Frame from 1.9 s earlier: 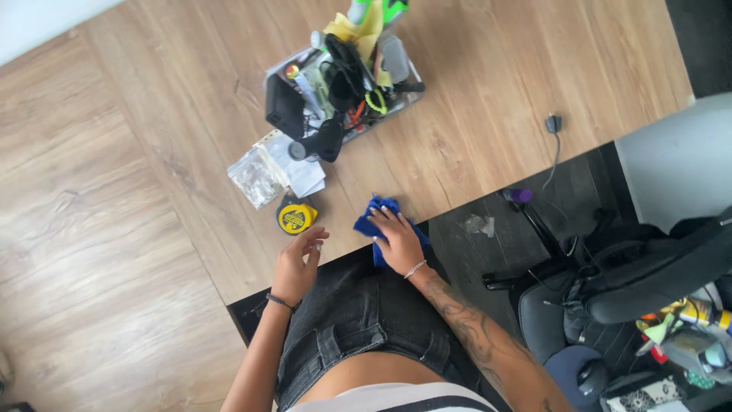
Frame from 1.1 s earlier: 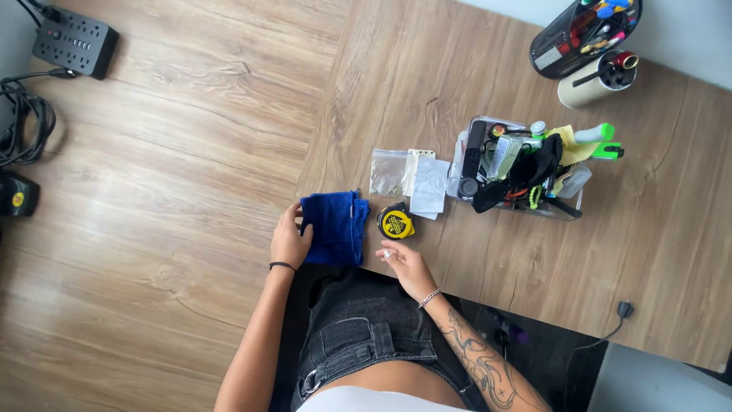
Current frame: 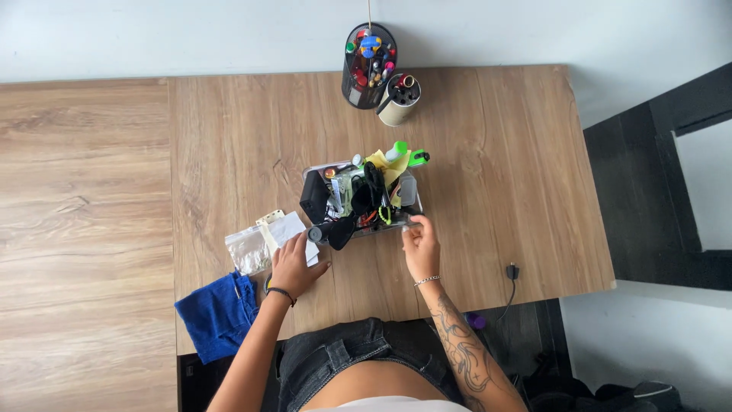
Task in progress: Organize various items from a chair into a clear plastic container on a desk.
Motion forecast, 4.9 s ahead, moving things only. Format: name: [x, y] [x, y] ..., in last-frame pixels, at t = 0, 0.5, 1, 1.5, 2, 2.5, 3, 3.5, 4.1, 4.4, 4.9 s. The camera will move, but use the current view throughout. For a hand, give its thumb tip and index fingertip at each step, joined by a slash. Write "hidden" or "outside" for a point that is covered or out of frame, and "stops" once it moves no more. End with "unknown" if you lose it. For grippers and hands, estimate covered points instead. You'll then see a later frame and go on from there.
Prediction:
yellow tape measure: [271, 283] [292, 282] stops
clear plastic container: [363, 198] [373, 222] [385, 238] stops
black drawstring pouch: [368, 188] [368, 188] [388, 228] [402, 216] [360, 245] [278, 232] [283, 224] [285, 244] stops
flat black case: [313, 196] [313, 196] [313, 196] [313, 196] [313, 196] [332, 237] [374, 218] [473, 242] [442, 248] [444, 246] [449, 241]
bunch of green tools and yellow packet: [400, 159] [400, 159] [400, 159] [400, 159] [400, 159] [400, 159] [400, 159] [432, 212] [417, 228] [395, 209] [267, 182]
orange keychain toy with yellow ring: [377, 215] [377, 215] [377, 215] [377, 215] [377, 215] [377, 215] [377, 215] [377, 215] [377, 215] [377, 215] [402, 251]
left hand: [327, 266]/[307, 230] [339, 275]/[312, 243] [320, 297]/[309, 272] [324, 271]/[320, 251] [358, 259]/[348, 235] [271, 240]/[264, 231] [293, 233]/[295, 215] [420, 251]/[423, 186] [412, 235]/[412, 219] [398, 223]/[391, 214] [276, 192]/[267, 191]
right hand: [404, 228]/[408, 220] [385, 262]/[382, 258] [381, 241]/[397, 227] [409, 215]/[409, 210] [381, 234]/[372, 229] [338, 235]/[312, 225] [380, 232]/[384, 210] [484, 235]/[487, 228] [441, 245]/[455, 233] [408, 264]/[422, 210] [405, 259]/[389, 222]

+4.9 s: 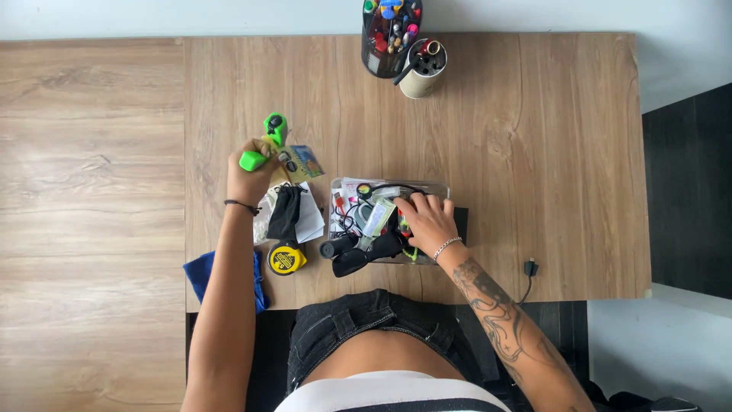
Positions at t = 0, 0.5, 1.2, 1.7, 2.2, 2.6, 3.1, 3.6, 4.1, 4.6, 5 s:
bunch of green tools and yellow packet: [271, 147] [293, 173] stops
orange keychain toy with yellow ring: [407, 235] [419, 207] [471, 201] [466, 182] stops
black sunglasses: [364, 255] [364, 255] [402, 230] [296, 184] [293, 193] stops
black cylindrical device: [332, 248] [332, 248] [332, 248] [332, 248] [338, 236] [300, 211] [274, 228] [288, 221] [315, 179] [293, 200] [266, 199]
tangle of cables and papers: [352, 212] [352, 212] [352, 212] [352, 212] [352, 212] [358, 212] [360, 216] [361, 218] [426, 174] [336, 184] [317, 205]
small clear spray bottle: hidden hidden hidden hidden hidden hidden hidden hidden [453, 175] [359, 170] [362, 181]
yellowish spray bottle with label: [379, 217] [379, 217] [379, 217] [375, 213] [382, 190] [406, 190] [436, 190] stops
left hand: [279, 159]/[268, 157] [308, 186]/[295, 158] [367, 264]/[403, 238] [291, 205]/[291, 168] [345, 250]/[341, 226] [311, 211]/[311, 203] [292, 231]/[287, 222] [305, 225]/[298, 213] [315, 169]/[322, 169] [304, 190]/[308, 181] [290, 209]/[283, 202]
right hand: [411, 241]/[397, 201] [410, 215]/[415, 191] [463, 215]/[480, 200] [366, 243]/[367, 194] [380, 232]/[381, 200] [356, 222]/[342, 214] [354, 215]/[358, 212] [360, 219]/[361, 220] [432, 199]/[431, 174] [344, 198]/[342, 185] [347, 196]/[348, 187]

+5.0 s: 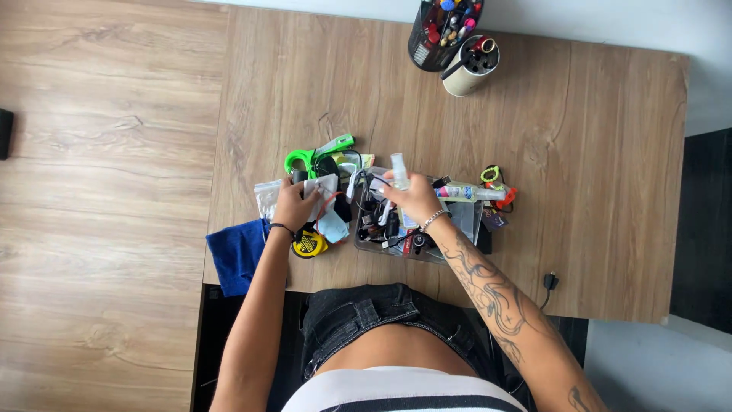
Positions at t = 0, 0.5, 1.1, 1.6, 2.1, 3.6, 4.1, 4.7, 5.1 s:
black cylindrical device: [299, 181] [299, 176] [249, 169] stops
tangle of cables and papers: [349, 195] [400, 196] [422, 171] [419, 171] [419, 171] [385, 129] [398, 133] [406, 139] [406, 139]
small clear spray bottle: [400, 177] [485, 222] [520, 223] [458, 221] [438, 217] [388, 131] [392, 152] [395, 168] [395, 168]
small dark box with green print: hidden hidden hidden hidden hidden [295, 183] [294, 190] [293, 198] [293, 198]
left hand: [321, 194]/[315, 186] [310, 177]/[297, 164] [393, 223]/[389, 219] [400, 219]/[389, 220] [410, 226]/[406, 218] [305, 187]/[291, 168] [324, 194]/[313, 164] [392, 234]/[406, 197] [390, 214]/[405, 205]
right hand: [383, 190]/[385, 181] [469, 207]/[477, 199] [492, 219]/[501, 210] [443, 226]/[458, 210] [423, 225]/[433, 212] [377, 121]/[386, 112] [404, 148]/[406, 131] [433, 230]/[442, 193] [417, 246]/[421, 197]

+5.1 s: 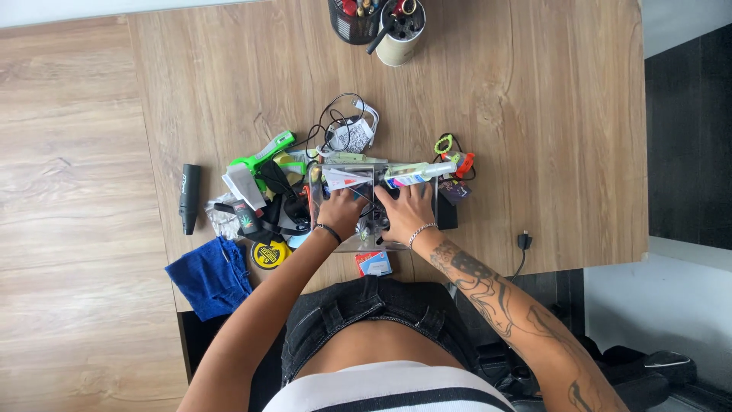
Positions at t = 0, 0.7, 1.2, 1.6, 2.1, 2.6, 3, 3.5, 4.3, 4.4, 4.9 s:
yellowish spray bottle with label: [419, 173] [433, 162] [470, 125] [451, 101] stops
black gooseneck USB lamp: hidden [382, 190] [403, 114] [436, 118] stops
dark glossy tube: hidden hidden [410, 153] [382, 108] stops
small round teal case: hidden hidden [384, 136] [376, 123] stops
black and teal lighter: hidden hidden [429, 121] [430, 140] [431, 158] stops
black tape measure with red label: [393, 205] [393, 205] [393, 205] [393, 205] [403, 195] [320, 171] [286, 173] [296, 167] stops
white packet with red print: [347, 179] [353, 171] [357, 210] [357, 210] [357, 210] [357, 210] [357, 210] [360, 201] [258, 199] [254, 201] [265, 196]
small bottle with dark label: hidden hidden hidden hidden hidden hidden hidden hidden [474, 199] [458, 203] [454, 205]
small jar with black lid: hidden hidden hidden hidden hidden hidden hidden hidden [466, 224] [450, 224] [471, 235]
left hand: [353, 211]/[366, 197] [367, 227]/[378, 209] [385, 170]/[400, 142] [381, 199]/[392, 190] [391, 227]/[404, 206] [330, 187]/[334, 164] [318, 194]/[314, 159] [357, 222]/[375, 206] [252, 196]/[230, 161] [259, 200]/[238, 164] [325, 218]/[330, 203]
right hand: [386, 241]/[379, 189] [397, 221]/[397, 195] [421, 153]/[431, 148] [415, 149]/[419, 130] [447, 191]/[448, 175] [429, 199]/[426, 185] [388, 217]/[381, 187] [367, 217]/[384, 190] [470, 199]/[479, 186] [456, 203]/[465, 191] [458, 214]/[468, 200]

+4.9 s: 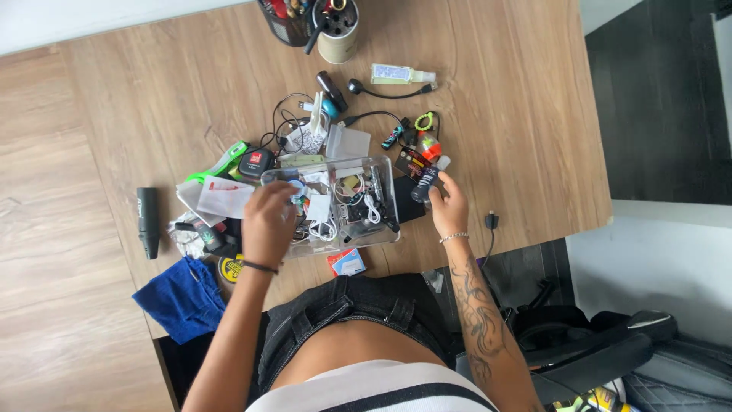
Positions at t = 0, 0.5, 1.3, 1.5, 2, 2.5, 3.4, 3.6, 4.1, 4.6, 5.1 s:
small bottle with dark label: [428, 181] [442, 181] stops
small jar with black lid: [447, 206] [473, 214] [458, 198] stops
small translucent grey case: hidden hidden [359, 194] [347, 185] [306, 190] [297, 204] [308, 204] [301, 211] [318, 209] [303, 219] [315, 210]
small black clip: hidden hidden hidden hidden hidden [366, 217] [392, 198] [400, 192] [415, 248] stops
black pen: hidden [393, 229] [393, 229] [393, 229] [393, 229] [393, 229] [393, 229] [393, 229] [393, 229] [414, 223] [425, 216]
left hand: [295, 207]/[297, 192] [360, 227]/[365, 222] [362, 212]/[360, 180] [352, 200]/[349, 171] [318, 204]/[307, 177] [311, 219]/[296, 189] [316, 223]/[308, 189] [312, 229]/[303, 197] [324, 227]/[318, 194] [313, 235]/[302, 202] [323, 228]/[315, 193]
right hand: [432, 189]/[440, 173] [415, 219]/[415, 204] [445, 216]/[451, 190] [450, 214]/[458, 190] [377, 198]/[367, 194] [361, 205]/[363, 205] [357, 216]/[356, 216] [383, 205]/[389, 198] [425, 235]/[427, 222] [419, 225]/[416, 217] [447, 205]/[440, 204]

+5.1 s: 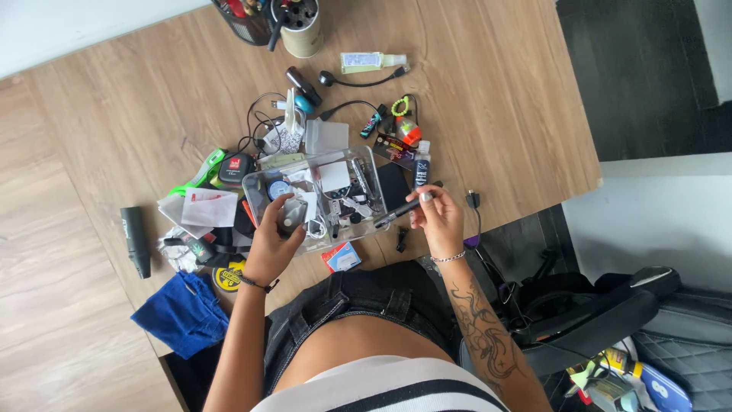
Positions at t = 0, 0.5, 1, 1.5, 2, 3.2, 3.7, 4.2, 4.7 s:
small translucent grey case: [292, 214] [283, 222] [288, 217] [287, 223] [279, 226] [287, 210] [314, 206] [295, 197] [295, 197]
black pen: [406, 206] [389, 215] [398, 209] [375, 210] hidden [384, 213] stops
dark metal tool with white card: [347, 175] [347, 175] [347, 175] [347, 175] [350, 171] [388, 183] [399, 185] [396, 187] [394, 190]
left hand: [302, 231]/[289, 196] [294, 235]/[278, 203] [298, 232]/[284, 199] [298, 237]/[282, 205] [291, 239]/[273, 207] [298, 222]/[280, 191] [319, 219]/[307, 187] [354, 173]/[354, 154] [358, 193]/[351, 181]
right hand: [427, 193]/[420, 193] [391, 221]/[387, 203] [420, 198]/[422, 185] [372, 222]/[373, 214] [358, 170]/[357, 169] [389, 192]/[393, 186] [379, 193]/[390, 189] stops

